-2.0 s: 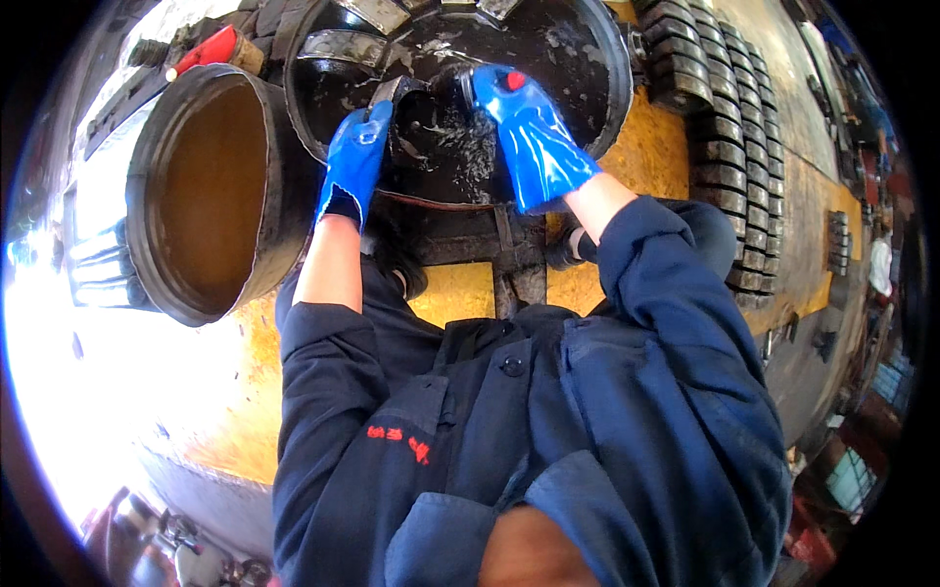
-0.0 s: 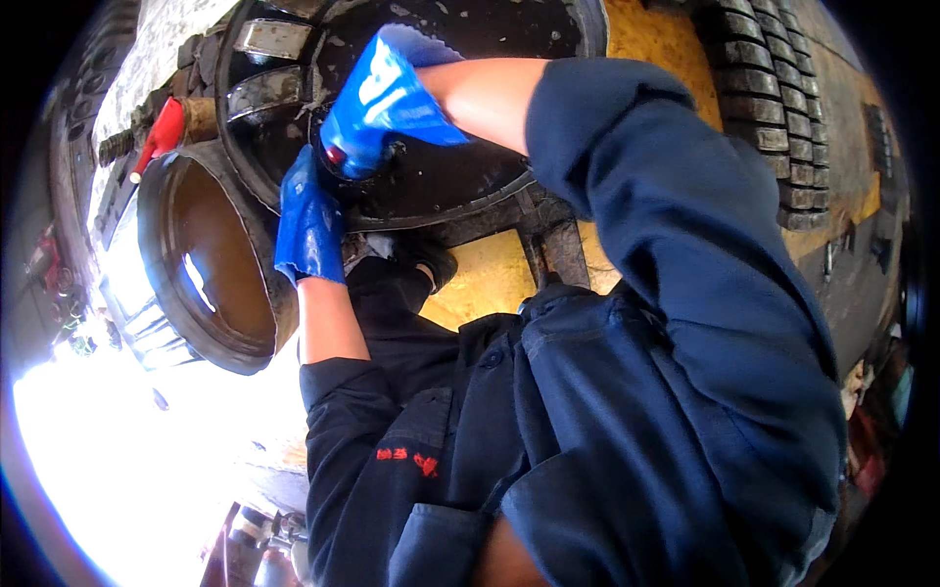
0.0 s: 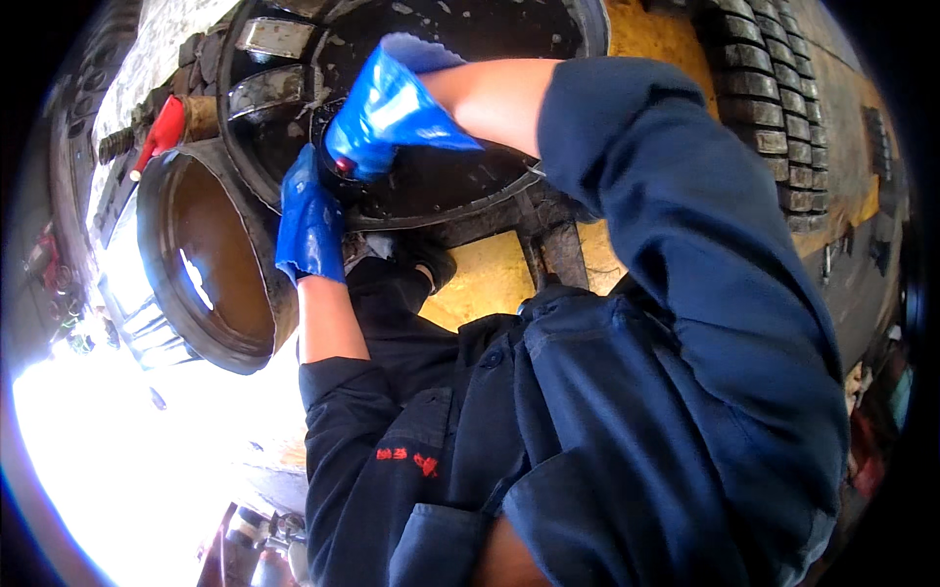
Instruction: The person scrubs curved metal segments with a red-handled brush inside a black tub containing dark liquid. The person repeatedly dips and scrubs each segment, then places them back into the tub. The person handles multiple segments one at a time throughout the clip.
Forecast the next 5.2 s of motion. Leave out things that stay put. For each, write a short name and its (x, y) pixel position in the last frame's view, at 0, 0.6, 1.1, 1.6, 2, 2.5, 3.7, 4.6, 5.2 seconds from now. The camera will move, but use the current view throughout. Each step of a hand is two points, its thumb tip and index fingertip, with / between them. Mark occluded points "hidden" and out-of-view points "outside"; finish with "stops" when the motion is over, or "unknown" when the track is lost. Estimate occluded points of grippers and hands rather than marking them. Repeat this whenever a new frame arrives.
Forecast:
red-handled scrub brush: (345, 166) (366, 122) (400, 96) (375, 118) (353, 135) (349, 128) (370, 131) (356, 136) (350, 145)
curved metal segment with round bore: (347, 176) (361, 128) (359, 130) (351, 140) (345, 145) (354, 138) (351, 142) (347, 141) (344, 135)
left hand: (328, 159)/(327, 145) (323, 134)/(340, 136) (331, 152)/(331, 130) (314, 183)/(313, 139) (322, 172)/(323, 137) (329, 156)/(332, 129) (321, 164)/(324, 140) (333, 170)/(327, 144) (333, 142)/(329, 141)
right hand: (349, 168)/(356, 163) (363, 150)/(369, 140) (389, 110)/(384, 107) (381, 131)/(374, 105) (351, 141)/(361, 134) (376, 157)/(358, 149) (372, 146)/(379, 134) (361, 170)/(378, 166) (360, 150)/(359, 147)

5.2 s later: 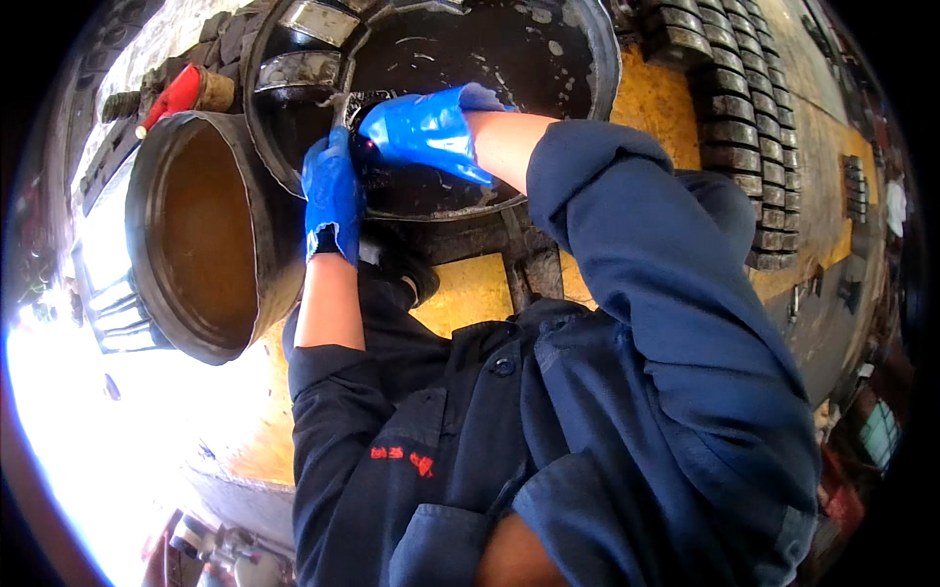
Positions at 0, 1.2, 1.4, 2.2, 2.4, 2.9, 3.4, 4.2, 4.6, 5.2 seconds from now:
red-handled scrub brush: (366, 142) (374, 109) (378, 134) (373, 135) (375, 125) (397, 120) (377, 127) (369, 134) (408, 111) (395, 105)
curved metal segment with round bore: (361, 132) (361, 135) (364, 131) (364, 130) (360, 131) (366, 131) (366, 128) (360, 132) (378, 122) (370, 128)
right hand: (375, 149)/(373, 147) (372, 125)/(368, 127) (388, 153)/(381, 147) (384, 155)/(383, 147) (379, 143)/(384, 143) (388, 140)/(396, 128) (371, 146)/(375, 141) (406, 159)/(401, 151) (396, 109)/(386, 114) (386, 143)/(379, 125)

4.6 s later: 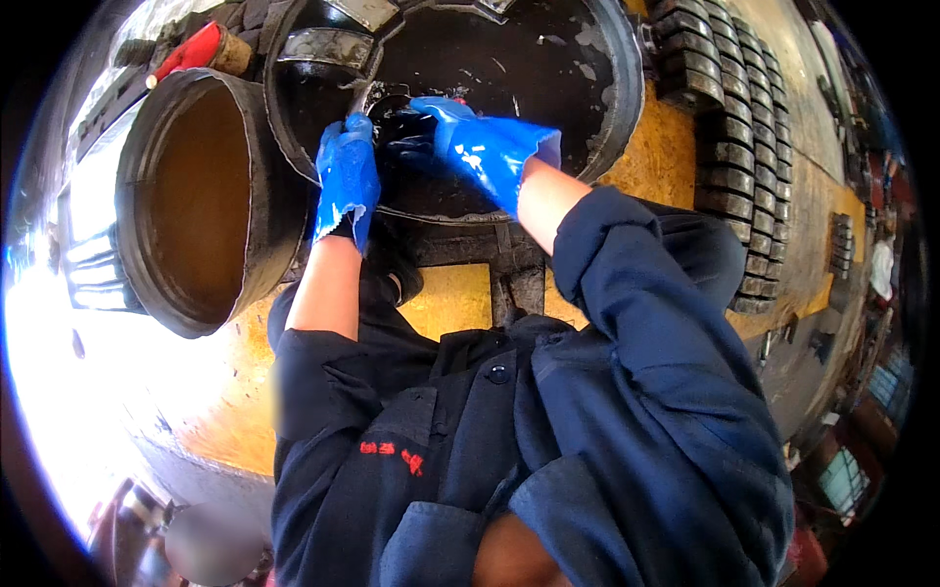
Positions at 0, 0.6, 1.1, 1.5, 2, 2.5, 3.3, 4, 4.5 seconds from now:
red-handled scrub brush: (414, 113) (405, 106) (384, 140) (371, 134) (430, 107) (409, 117) (376, 123) (386, 170) (385, 146)
curved metal segment with round bore: (385, 120) (376, 125) (368, 128) (364, 129) (394, 116) (376, 129) stops
right hand: (402, 110)/(392, 113) (391, 142)/(385, 124) (382, 172)/(398, 164) (364, 154)/(368, 152) (407, 122)/(404, 121) (392, 148)/(393, 122) (379, 160)/(390, 156) (397, 182)/(388, 168) (390, 136)/(391, 131)

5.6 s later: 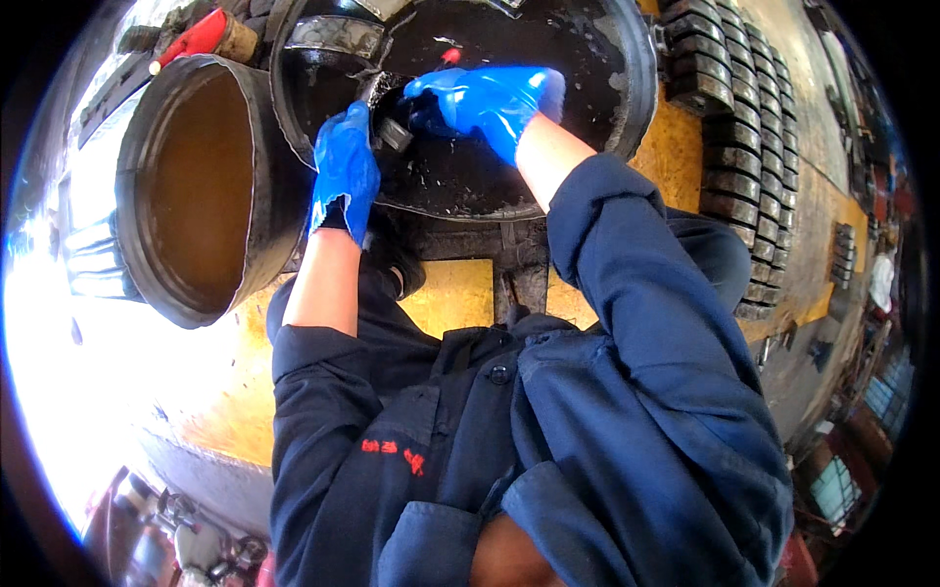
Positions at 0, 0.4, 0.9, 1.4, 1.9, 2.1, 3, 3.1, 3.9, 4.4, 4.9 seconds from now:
red-handled scrub brush: (416, 103) (398, 122) (455, 86) (443, 102) (435, 111) (450, 97) (444, 106) (446, 98) (448, 95) (443, 98) (424, 109)
curved metal segment with round bore: (389, 112) (394, 104) (416, 93) (409, 102) (403, 102) (409, 98) (409, 96) (407, 95) (418, 93) (412, 95) (407, 95)
left hand: (356, 134)/(365, 110) (380, 100)/(366, 108) (413, 93)/(391, 101) (407, 101)/(384, 109) (410, 97)/(387, 103) (410, 97)/(387, 105) (411, 97)/(389, 106) (412, 98)/(393, 109) (416, 90)/(396, 102) (410, 95)/(386, 103) (407, 97)/(385, 104)
right hand: (415, 114)/(403, 96) (418, 124)/(415, 120) (452, 108)/(450, 94) (427, 135)/(430, 124) (446, 110)/(444, 100) (445, 105)/(456, 101) (443, 106)/(439, 97) (447, 100)/(442, 91) (449, 111)/(445, 111) (443, 105)/(451, 103) (425, 129)/(432, 122)

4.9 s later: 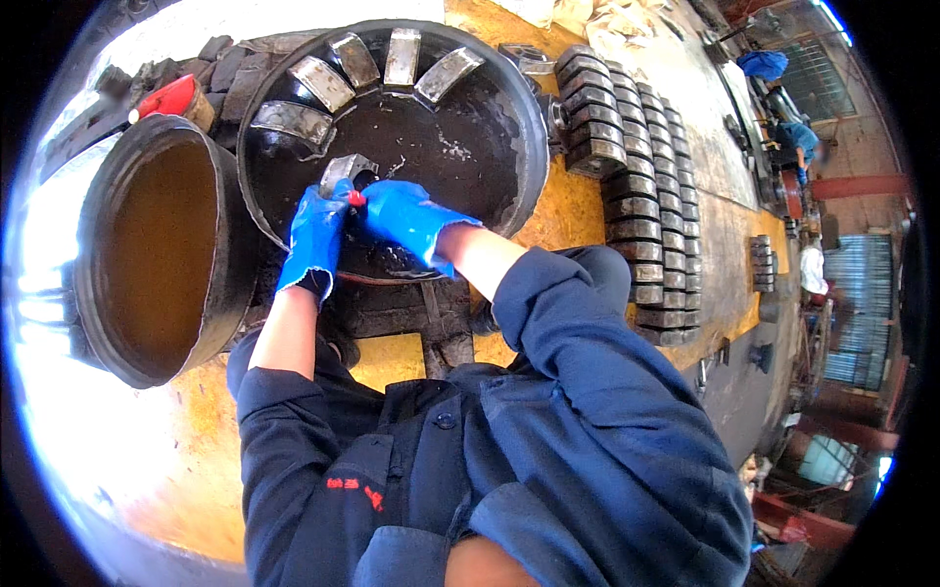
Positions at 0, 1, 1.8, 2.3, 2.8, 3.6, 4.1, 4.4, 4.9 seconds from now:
red-handled scrub brush: (360, 195) (411, 189) (411, 200) (470, 152) (449, 167) (462, 154) (443, 165) (422, 173) (422, 132)
curved metal segment with round bore: (350, 181) (352, 186) (363, 184) (395, 195) (400, 191) (408, 185) (400, 194) (389, 198) (389, 198)
left hand: (350, 182)/(331, 189) (350, 179)/(325, 188) (371, 192)/(339, 186) (383, 221)/(369, 177) (381, 223)/(371, 172) (386, 226)/(370, 171) (380, 178)/(365, 151) (335, 151)/(349, 147) (325, 137)/(348, 144)
right hand: (361, 212)/(366, 207) (398, 195)/(402, 193) (406, 209)/(407, 216) (479, 147)/(462, 148) (445, 162)/(434, 166) (456, 159)/(441, 157) (438, 175)/(429, 168) (421, 182)/(419, 180) (420, 155)/(412, 155)

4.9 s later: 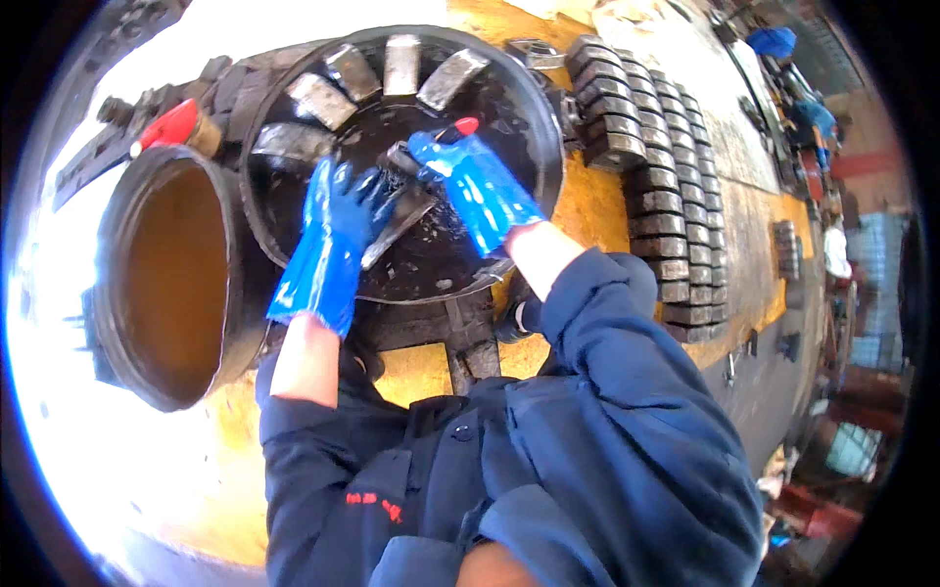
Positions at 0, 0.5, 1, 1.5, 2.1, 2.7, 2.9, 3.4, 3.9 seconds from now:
red-handled scrub brush: (426, 145) (419, 143) (413, 153) (383, 164) (424, 205) (457, 150) (456, 160) (422, 176) (439, 163)
curved metal segment with round bore: (397, 223) (397, 223) (404, 210) (384, 226) (403, 230) (410, 227) (416, 224) (397, 224) (414, 217)
left hand: (325, 160)/(351, 162) (318, 165)/(368, 159) (387, 190)/(419, 201) (408, 220)/(425, 230) (394, 209)/(406, 207) (432, 228)/(420, 221) (435, 236)/(415, 220) (429, 247)/(393, 218) (432, 241)/(420, 227)
right hand: (425, 170)/(418, 170) (415, 177)/(407, 181) (401, 171)/(396, 180) (371, 172)/(379, 180) (425, 210)/(429, 219) (465, 145)/(447, 151) (455, 157)/(443, 165) (429, 183)/(433, 182) (433, 166)/(429, 169)

